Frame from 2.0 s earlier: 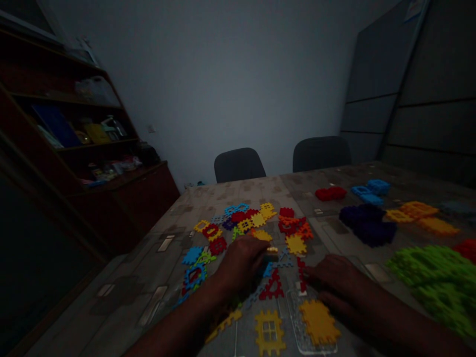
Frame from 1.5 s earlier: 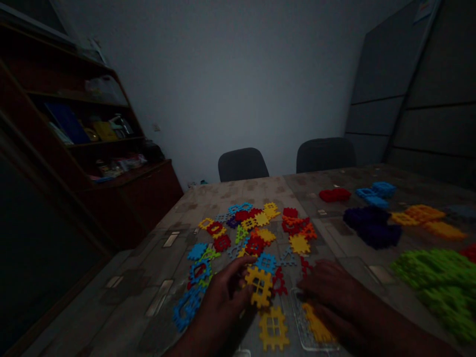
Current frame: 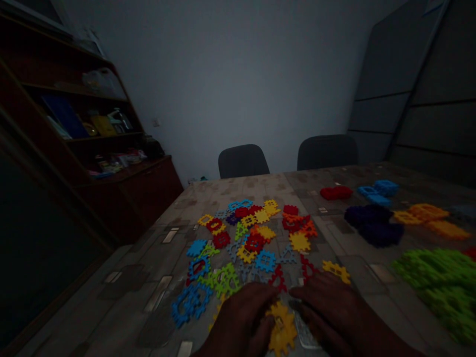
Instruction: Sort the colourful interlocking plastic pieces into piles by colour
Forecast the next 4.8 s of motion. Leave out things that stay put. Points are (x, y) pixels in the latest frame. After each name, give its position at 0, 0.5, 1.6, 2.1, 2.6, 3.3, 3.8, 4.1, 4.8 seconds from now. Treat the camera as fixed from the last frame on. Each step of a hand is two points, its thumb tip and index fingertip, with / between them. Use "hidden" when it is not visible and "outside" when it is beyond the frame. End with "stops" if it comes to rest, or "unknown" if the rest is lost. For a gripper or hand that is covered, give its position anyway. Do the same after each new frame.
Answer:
yellow square window piece: (336, 272) (336, 272) (336, 272) (333, 275) (335, 284) (304, 300) (267, 313) (273, 318) (273, 318)
left hand: (268, 318)/(280, 294) (288, 356)/(289, 300) (271, 345)/(287, 294) (269, 349)/(280, 290) (268, 352)/(277, 287) (268, 312)/(273, 281) (251, 280)/(258, 265) (290, 350)/(280, 288) outside/(284, 295)
right hand: (308, 303)/(287, 301) (311, 299)/(294, 297) (345, 265)/(333, 250) (340, 285)/(321, 261) (348, 291)/(319, 267) (310, 313)/(292, 256) (268, 337)/(257, 266) (304, 259)/(292, 247) (302, 252)/(283, 232)

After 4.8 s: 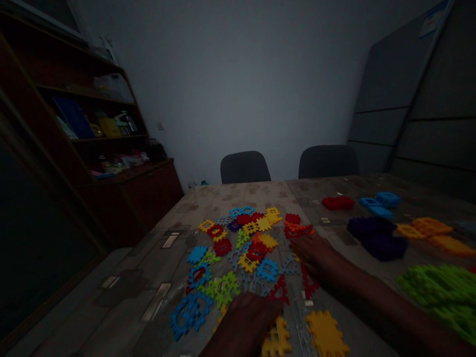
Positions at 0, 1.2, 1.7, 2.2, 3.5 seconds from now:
solid yellow square piece: hidden (341, 309) (343, 305) (325, 334) (324, 335)
left hand: outside/(287, 309) outside/(284, 310) (255, 321)/(260, 277) (249, 320)/(256, 282) outside/(276, 305)
right hand: (304, 263)/(285, 242) (347, 299)/(322, 272) (351, 327)/(320, 275) outside/(306, 298) outside/(306, 297)

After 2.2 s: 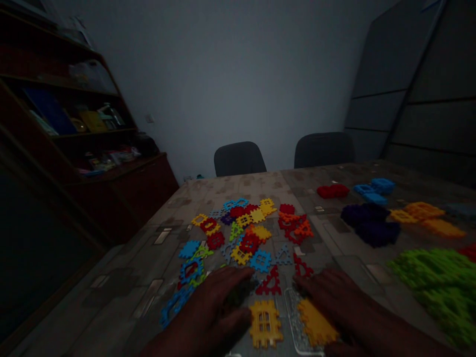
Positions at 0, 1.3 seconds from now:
left hand: (241, 312)/(249, 274) outside/(268, 296)

